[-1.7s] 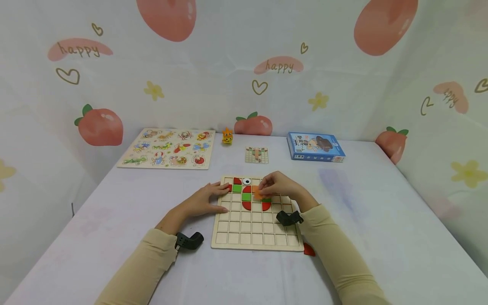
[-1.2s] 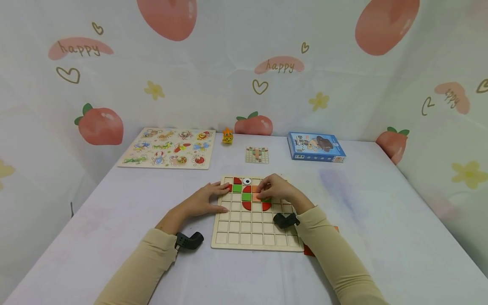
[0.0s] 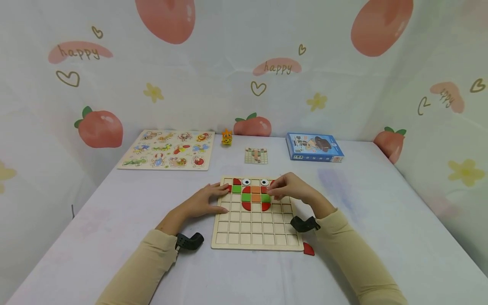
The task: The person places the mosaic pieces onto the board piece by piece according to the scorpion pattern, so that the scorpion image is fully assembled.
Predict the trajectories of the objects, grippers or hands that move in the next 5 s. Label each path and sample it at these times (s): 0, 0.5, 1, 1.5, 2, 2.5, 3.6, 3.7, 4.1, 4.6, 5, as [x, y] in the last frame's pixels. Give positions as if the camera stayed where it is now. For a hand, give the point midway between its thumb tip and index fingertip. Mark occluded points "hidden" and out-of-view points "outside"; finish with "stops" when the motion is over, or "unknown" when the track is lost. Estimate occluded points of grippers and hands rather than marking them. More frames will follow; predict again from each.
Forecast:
orange square tile: hidden hidden [333, 230] [333, 230] [334, 230] [334, 231] [305, 210] [299, 208] [280, 205] [262, 200] [258, 203]
right hand: [266, 194] [286, 202] [304, 209] [324, 223] [332, 232] [334, 233] [304, 212] [298, 209] [278, 203] [261, 199] [256, 204]

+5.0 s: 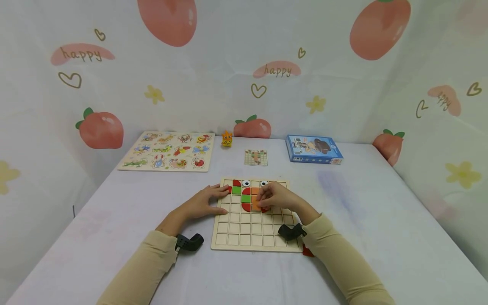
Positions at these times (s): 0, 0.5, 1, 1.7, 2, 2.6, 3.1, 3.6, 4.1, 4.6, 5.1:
orange square tile: [320, 221] [320, 221] [320, 221] [320, 221] [320, 221] [320, 221] [320, 221] [321, 220] [312, 214] [291, 211] [269, 214]
right hand: [255, 205] [255, 207] [255, 207] [274, 203] [288, 204] [312, 215] [318, 223] [319, 223] [310, 214] [288, 210] [267, 213]

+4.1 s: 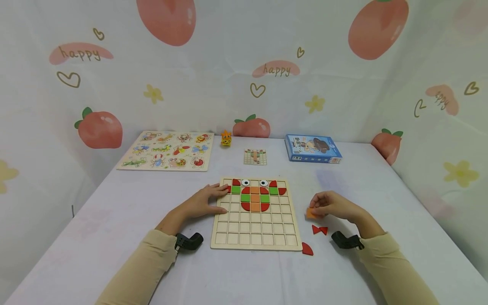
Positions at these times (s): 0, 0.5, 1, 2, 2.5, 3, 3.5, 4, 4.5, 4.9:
orange square tile: [311, 213] [290, 210] [269, 213] [256, 217] stops
right hand: [310, 213] [287, 209] [267, 212] [254, 216] [254, 217] [268, 218] [293, 232] [303, 243] [302, 248] [303, 251]

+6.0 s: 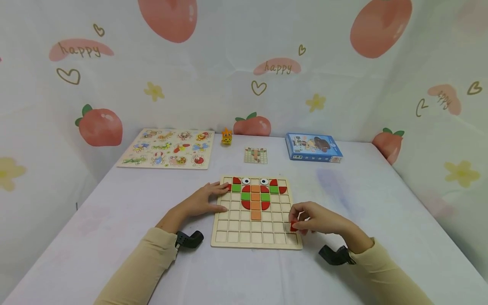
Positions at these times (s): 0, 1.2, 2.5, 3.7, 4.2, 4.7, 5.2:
red quarter-circle tile: [294, 226] [257, 225] stops
right hand: [290, 229] [256, 224] [257, 227] [310, 227] [314, 231] [310, 230] [306, 227]

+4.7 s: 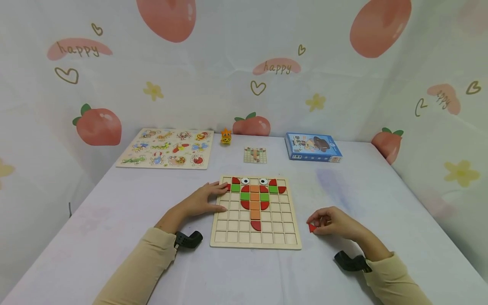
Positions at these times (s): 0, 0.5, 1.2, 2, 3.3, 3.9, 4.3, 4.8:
red triangle tile: [312, 228] [305, 227] [298, 220] [271, 225] [267, 228] stops
right hand: [309, 230] [305, 227] [294, 219] [269, 223] [263, 227] [264, 228] [272, 224] [296, 221]

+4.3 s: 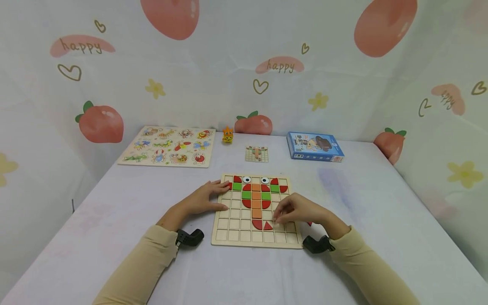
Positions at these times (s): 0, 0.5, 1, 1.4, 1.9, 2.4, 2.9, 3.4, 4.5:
red triangle tile: [310, 224] [310, 224] [309, 222] [309, 221] [308, 222] [302, 222] [285, 222] [269, 232] [267, 235]
right hand: [273, 223] [297, 220] [308, 223] [307, 223] [306, 224] [302, 224] [284, 225] [268, 233] [265, 237]

